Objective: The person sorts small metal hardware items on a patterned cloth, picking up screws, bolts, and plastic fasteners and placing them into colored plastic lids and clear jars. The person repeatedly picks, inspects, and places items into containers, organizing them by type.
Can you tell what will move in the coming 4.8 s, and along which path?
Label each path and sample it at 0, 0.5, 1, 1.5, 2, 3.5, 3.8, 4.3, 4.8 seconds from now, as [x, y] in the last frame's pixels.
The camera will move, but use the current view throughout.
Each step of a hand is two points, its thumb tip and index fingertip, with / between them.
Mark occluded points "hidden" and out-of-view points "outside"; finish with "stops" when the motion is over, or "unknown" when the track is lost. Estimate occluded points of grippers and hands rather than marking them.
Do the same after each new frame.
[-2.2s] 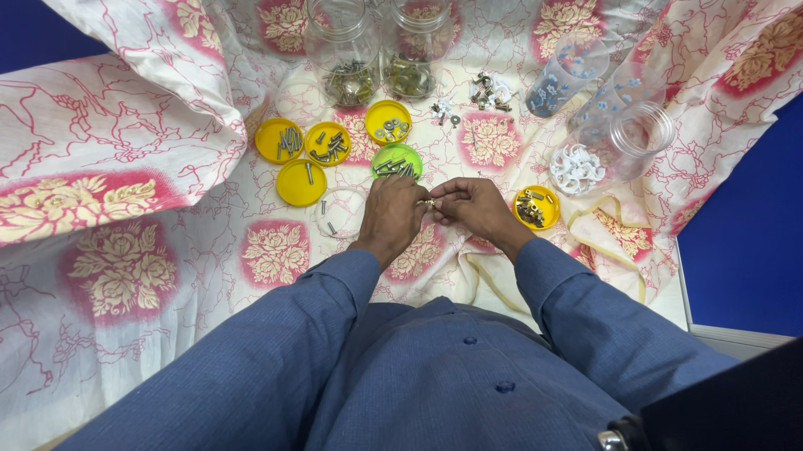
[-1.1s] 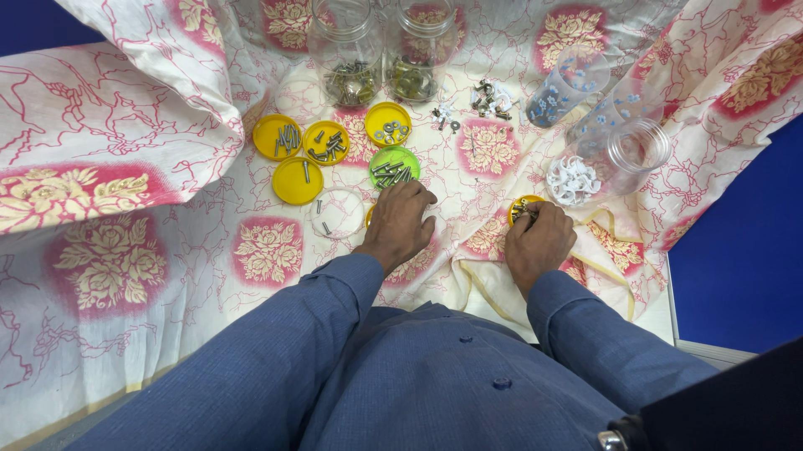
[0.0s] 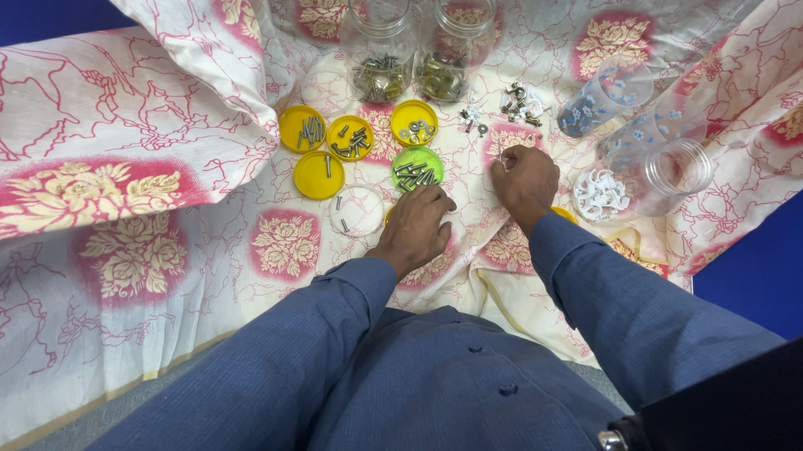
thin metal nail: [502, 159] [490, 169] [477, 180] [468, 210] [482, 215] [536, 198] stops
left hand: [445, 227]/[449, 210] [444, 225]/[448, 209] [455, 206]/[457, 173] [456, 207]/[452, 205] [472, 208]/[469, 204] [524, 197]/[516, 200] [526, 195]/[519, 202] [520, 191]/[515, 210] [519, 192]/[515, 197]
right hand: [496, 164]/[505, 157] [506, 160]/[508, 162] [484, 190]/[488, 186] [475, 217]/[479, 209] [487, 225]/[492, 218] [546, 190]/[543, 193] [548, 196]/[540, 212] [551, 198]/[541, 209] [546, 202]/[543, 199]

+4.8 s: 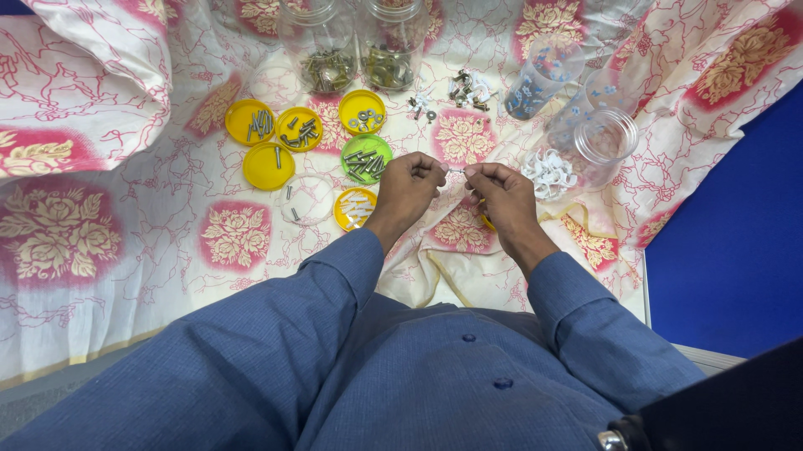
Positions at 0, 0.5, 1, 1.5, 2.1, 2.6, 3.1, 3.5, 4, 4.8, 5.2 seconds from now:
thin metal nail: [457, 172] [462, 174] [488, 181] [519, 194] hidden hidden hidden hidden hidden hidden hidden
left hand: [444, 167]/[443, 173] [453, 175]/[447, 177] [440, 165]/[436, 171] [436, 136]/[428, 123] [428, 118]/[420, 101] [417, 110]/[412, 106] [427, 135]/[429, 132] [461, 169]/[461, 167] [452, 161]/[450, 158] [450, 172]/[451, 170] [447, 172]/[449, 168]
right hand: [470, 175]/[468, 173] [477, 172]/[472, 182] [506, 176]/[506, 186] [508, 192]/[516, 191] [480, 165]/[484, 158] [483, 165]/[484, 157] [484, 168]/[486, 155] [472, 172]/[472, 155] [464, 178]/[462, 173] stops

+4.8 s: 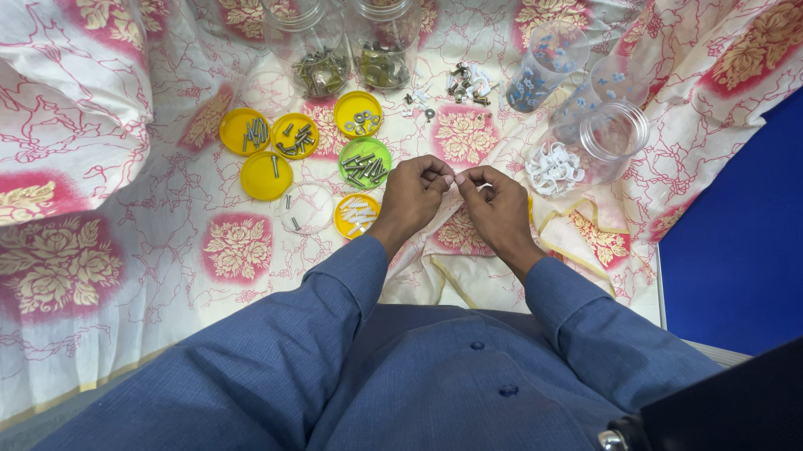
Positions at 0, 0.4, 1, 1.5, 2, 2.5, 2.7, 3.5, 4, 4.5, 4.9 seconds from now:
small dark screw: [454, 179] [452, 182] [454, 180] [458, 177] [461, 176] [461, 177] [463, 175] [522, 74] hidden hidden hidden
left hand: [448, 180]/[449, 178] [445, 180]/[447, 176] [448, 179]/[445, 185] [455, 183]/[448, 182] [456, 175]/[456, 185] [450, 174]/[457, 184] [452, 176]/[455, 181] [463, 164]/[461, 175] [486, 133]/[479, 135] [491, 83]/[479, 61] [484, 73]/[477, 58]
right hand: [460, 182]/[460, 184] [459, 182]/[456, 185] [461, 182]/[462, 181] [465, 178]/[465, 173] [471, 176]/[465, 185] [471, 174]/[466, 186] [473, 174]/[469, 186] [534, 82]/[535, 73] [637, 38]/[638, 35] [630, 55]/[630, 52] [622, 60]/[623, 50]

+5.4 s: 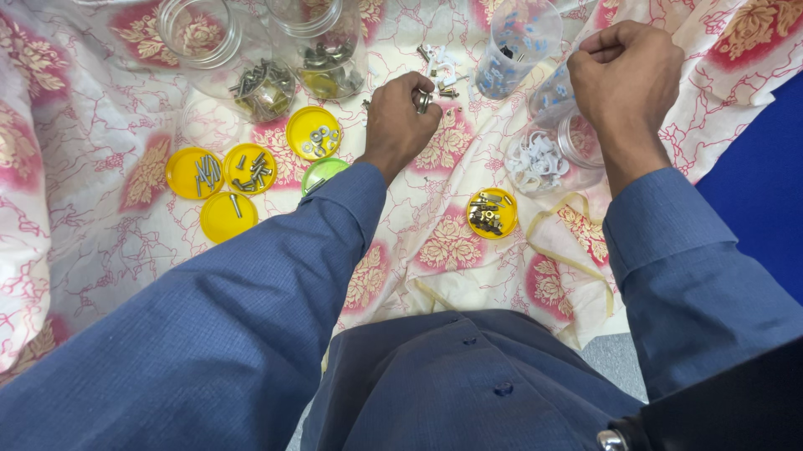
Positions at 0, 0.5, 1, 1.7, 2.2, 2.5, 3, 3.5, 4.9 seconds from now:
curved metal fitting: [423, 100] [395, 86] [322, 55] [300, 10] hidden hidden hidden hidden hidden
white plastic cable clip: hidden hidden hidden hidden hidden hidden [417, 158] hidden [443, 203]
left hand: [432, 107]/[427, 93] [394, 92]/[393, 72] [330, 62]/[319, 40] [316, 12]/outside [360, 130]/[349, 115] [401, 198]/[399, 182] [422, 219]/[421, 205] [425, 231]/[426, 218] [423, 228]/[418, 211]
right hand: [590, 61]/[589, 50] [585, 62]/[591, 58] [574, 64]/[580, 59] [461, 88]/[464, 76] [413, 127]/[421, 83] [414, 131]/[419, 72] [442, 139]/[438, 127] [457, 152]/[454, 136] [458, 147]/[460, 120]

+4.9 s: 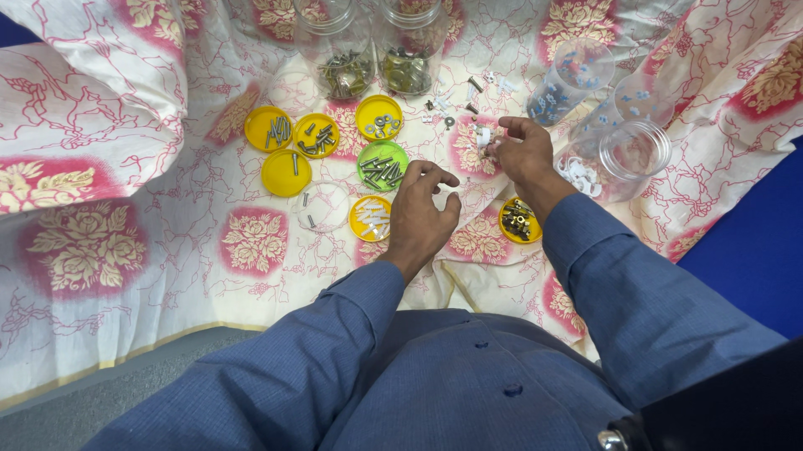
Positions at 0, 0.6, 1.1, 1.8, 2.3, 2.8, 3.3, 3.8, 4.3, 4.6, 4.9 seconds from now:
white plastic wall plug: [492, 147] [466, 195] [456, 213] [403, 221] [389, 228] hidden hidden hidden hidden hidden hidden
white plastic wall plug: hidden hidden hidden hidden hidden hidden [481, 161] [480, 160] [449, 199] [450, 211] [424, 213]
white plastic cable clip: [483, 135] [483, 135] [483, 135] [483, 135] [492, 157] [481, 150] [479, 158] [484, 165] [489, 171] [489, 171] [490, 178]
left hand: [455, 199]/[453, 184] [468, 205]/[470, 187] [456, 220]/[454, 209] [406, 227]/[403, 216] [402, 232]/[387, 218] [398, 232]/[380, 196] [413, 231]/[395, 200] [418, 228]/[401, 200] [449, 213]/[446, 188] [448, 216]/[448, 207] [425, 220]/[423, 210]
right hand: [494, 145]/[500, 122] [479, 197]/[476, 168] [481, 213]/[478, 195] [488, 209]/[483, 194] [487, 171]/[491, 144] [475, 171]/[481, 136] [474, 172]/[479, 151] [477, 165]/[481, 157] [455, 202]/[452, 193] [460, 210]/[459, 202] [478, 191]/[478, 170]

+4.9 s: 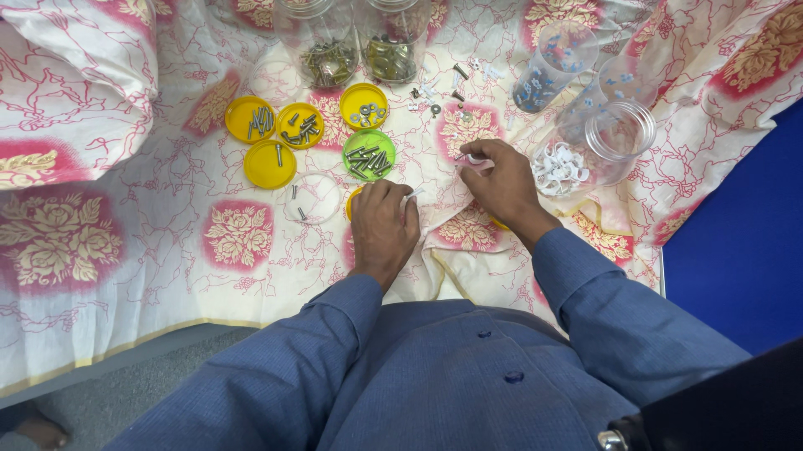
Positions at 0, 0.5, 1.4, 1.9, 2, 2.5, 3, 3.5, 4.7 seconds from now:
white plastic wall plug: [412, 195] [377, 207] hidden hidden hidden hidden hidden hidden hidden
white plastic cable clip: [477, 159] [472, 163] [477, 153] [459, 167] [460, 175] [497, 175] [599, 121] hidden hidden
short metal screw: hidden hidden hidden hidden hidden hidden [465, 174] hidden [482, 176]
left hand: [412, 202]/[410, 192] [377, 213]/[372, 202] [393, 206]/[388, 192] [455, 197]/[446, 167] [460, 192]/[449, 168] [491, 191]/[482, 176] [492, 241]/[493, 191] [482, 202]/[481, 177] [479, 184]/[479, 181]
right hand: [465, 172]/[465, 151] [469, 178]/[463, 154] [478, 158]/[477, 144] [470, 167]/[462, 159] [475, 173]/[465, 165] [501, 177]/[504, 167] [601, 119]/[611, 113] [636, 137]/[643, 129] [494, 183]/[495, 161]

